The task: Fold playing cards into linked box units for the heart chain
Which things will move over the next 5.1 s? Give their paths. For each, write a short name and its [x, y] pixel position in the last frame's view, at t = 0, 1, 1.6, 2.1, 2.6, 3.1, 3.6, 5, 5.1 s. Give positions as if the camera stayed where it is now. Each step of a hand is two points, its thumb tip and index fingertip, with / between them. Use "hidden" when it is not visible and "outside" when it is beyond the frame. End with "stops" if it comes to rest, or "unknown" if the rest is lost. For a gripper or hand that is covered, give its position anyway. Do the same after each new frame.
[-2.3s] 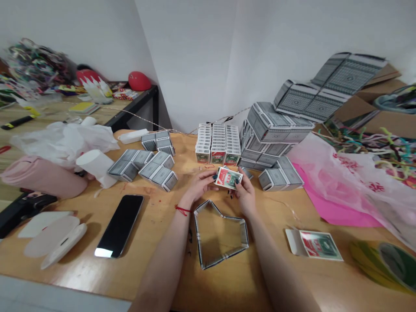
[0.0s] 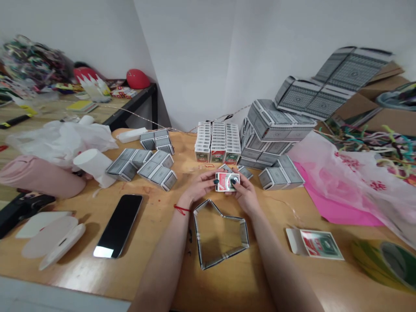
left hand: [218, 183]/[223, 171] [221, 185]/[225, 175] [224, 188]/[227, 176] [226, 187]/[227, 179] [222, 183]/[225, 177] [223, 183]/[223, 181] [223, 184]/[222, 181] [219, 181]/[222, 175] [219, 180]/[221, 175]
right hand: [235, 183]/[235, 170] [234, 182]/[236, 169] [227, 186]/[229, 172] [234, 181]/[237, 172] [235, 181]/[238, 171] [238, 180]/[240, 170] [238, 180]/[240, 170] [235, 183]/[240, 177] [235, 183]/[239, 177]

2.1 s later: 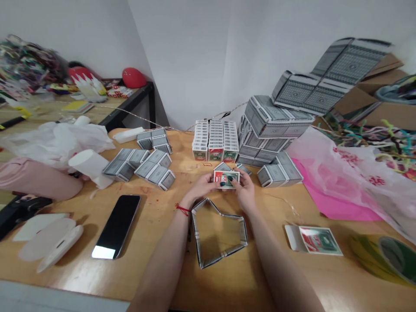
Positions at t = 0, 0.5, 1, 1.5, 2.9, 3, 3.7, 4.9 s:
left hand: [224, 186]/[225, 177] [220, 182]/[223, 175] [221, 181]/[221, 179] [220, 182]/[220, 179] [217, 179]/[220, 173] [217, 179]/[219, 173] [214, 177]/[219, 172] [224, 182]/[226, 181]

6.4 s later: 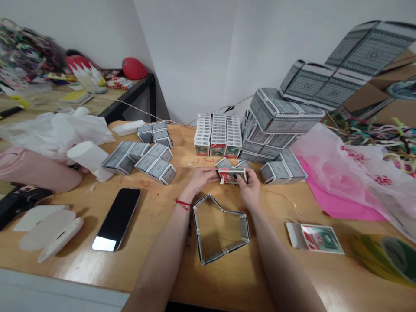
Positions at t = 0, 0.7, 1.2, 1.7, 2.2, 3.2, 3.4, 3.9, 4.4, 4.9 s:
left hand: [219, 172]/[222, 172] [218, 174]/[220, 172] [221, 173]/[221, 174] [227, 177]/[223, 168] [226, 175]/[222, 170] [229, 181]/[222, 174] stops
right hand: [237, 176]/[239, 172] [237, 176]/[239, 171] [243, 171]/[243, 169] stops

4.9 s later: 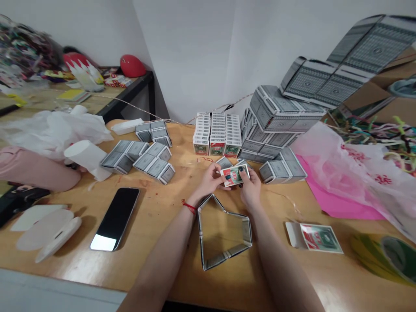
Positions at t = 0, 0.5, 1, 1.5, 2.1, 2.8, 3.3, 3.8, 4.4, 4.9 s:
red and green playing card box: [235, 175] [235, 175] [235, 176] [235, 175] [233, 175] [234, 173] [228, 177] [229, 176] [227, 177] [230, 168]
left hand: [230, 178]/[220, 173] [230, 179]/[220, 172] [228, 177]/[219, 172] [227, 176]/[219, 171] [228, 175]/[218, 170] [224, 176]/[222, 167] [226, 176]/[225, 162] [221, 171]/[223, 168] [217, 168]/[222, 158] [216, 167]/[218, 172]
right hand: [242, 171]/[242, 169] [242, 170]/[243, 170] [242, 171]/[243, 170] [242, 170]/[243, 170] [241, 170]/[242, 170] [245, 168]/[242, 169] [236, 170]/[236, 174] [237, 170]/[238, 175] [237, 171]/[235, 173] [236, 173]/[238, 168]

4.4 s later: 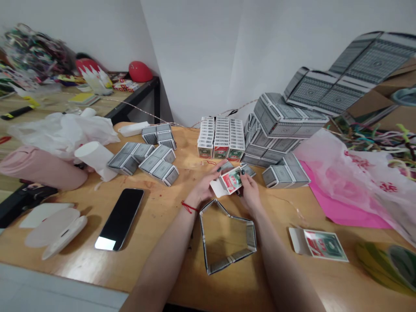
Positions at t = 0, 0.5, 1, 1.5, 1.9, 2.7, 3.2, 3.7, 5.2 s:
red and green playing card box: [231, 180] [233, 172] [235, 170] [233, 170] [236, 171] [239, 171] [242, 169] [243, 169] [233, 174]
left hand: [222, 171]/[226, 161] [220, 171]/[221, 175] [219, 178]/[221, 174] [229, 180]/[223, 162] [217, 170]/[219, 168] [221, 174]/[224, 168] [224, 176]/[228, 166] [227, 182]/[230, 166] [223, 176]/[223, 171]
right hand: [241, 174]/[238, 177] [239, 177]/[241, 172] [238, 176]/[239, 173] [240, 175]/[238, 176] [242, 176]/[242, 165] [244, 176]/[246, 164] [247, 175]/[250, 164] [249, 174]/[252, 164] [239, 179]/[240, 165]

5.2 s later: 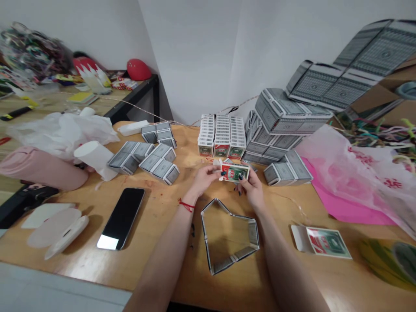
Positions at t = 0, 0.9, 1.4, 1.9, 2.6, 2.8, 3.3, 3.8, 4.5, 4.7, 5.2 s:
right hand: [240, 177]/[241, 163] [228, 189]/[238, 171] [230, 189]/[239, 170] [237, 181]/[242, 163] [244, 174]/[242, 165] [249, 171]/[242, 173] [251, 172]/[245, 176] [251, 173]/[247, 172] [249, 170]/[246, 177] [251, 170]/[246, 178] [251, 169]/[245, 180]

